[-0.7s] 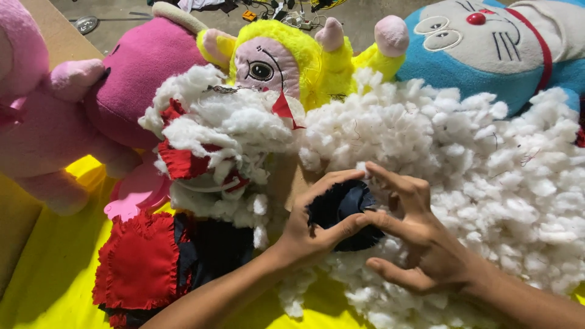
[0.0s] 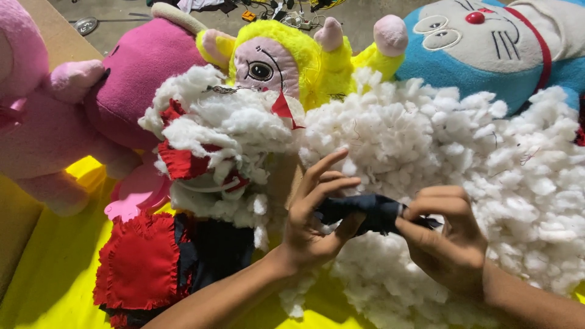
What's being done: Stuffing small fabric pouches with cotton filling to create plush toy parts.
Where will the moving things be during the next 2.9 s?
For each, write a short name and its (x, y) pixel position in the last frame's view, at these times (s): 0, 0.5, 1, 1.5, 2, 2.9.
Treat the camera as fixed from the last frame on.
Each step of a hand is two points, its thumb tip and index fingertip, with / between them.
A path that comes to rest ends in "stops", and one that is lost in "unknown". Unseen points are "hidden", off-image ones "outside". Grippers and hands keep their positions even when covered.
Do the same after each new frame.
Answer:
dark navy fabric pouch: (370, 213) (384, 209) (369, 185) (367, 197) (357, 210) (375, 195)
left hand: (359, 214)/(357, 182) (331, 230)/(338, 225) (367, 226)/(317, 160) (364, 212)/(303, 140) (367, 216)/(359, 198) (361, 209)/(350, 185)
right hand: (406, 226)/(397, 221) (397, 227)/(437, 194) (391, 234)/(409, 222) (397, 219)/(398, 212) (386, 223)/(384, 210) (385, 215)/(405, 192)

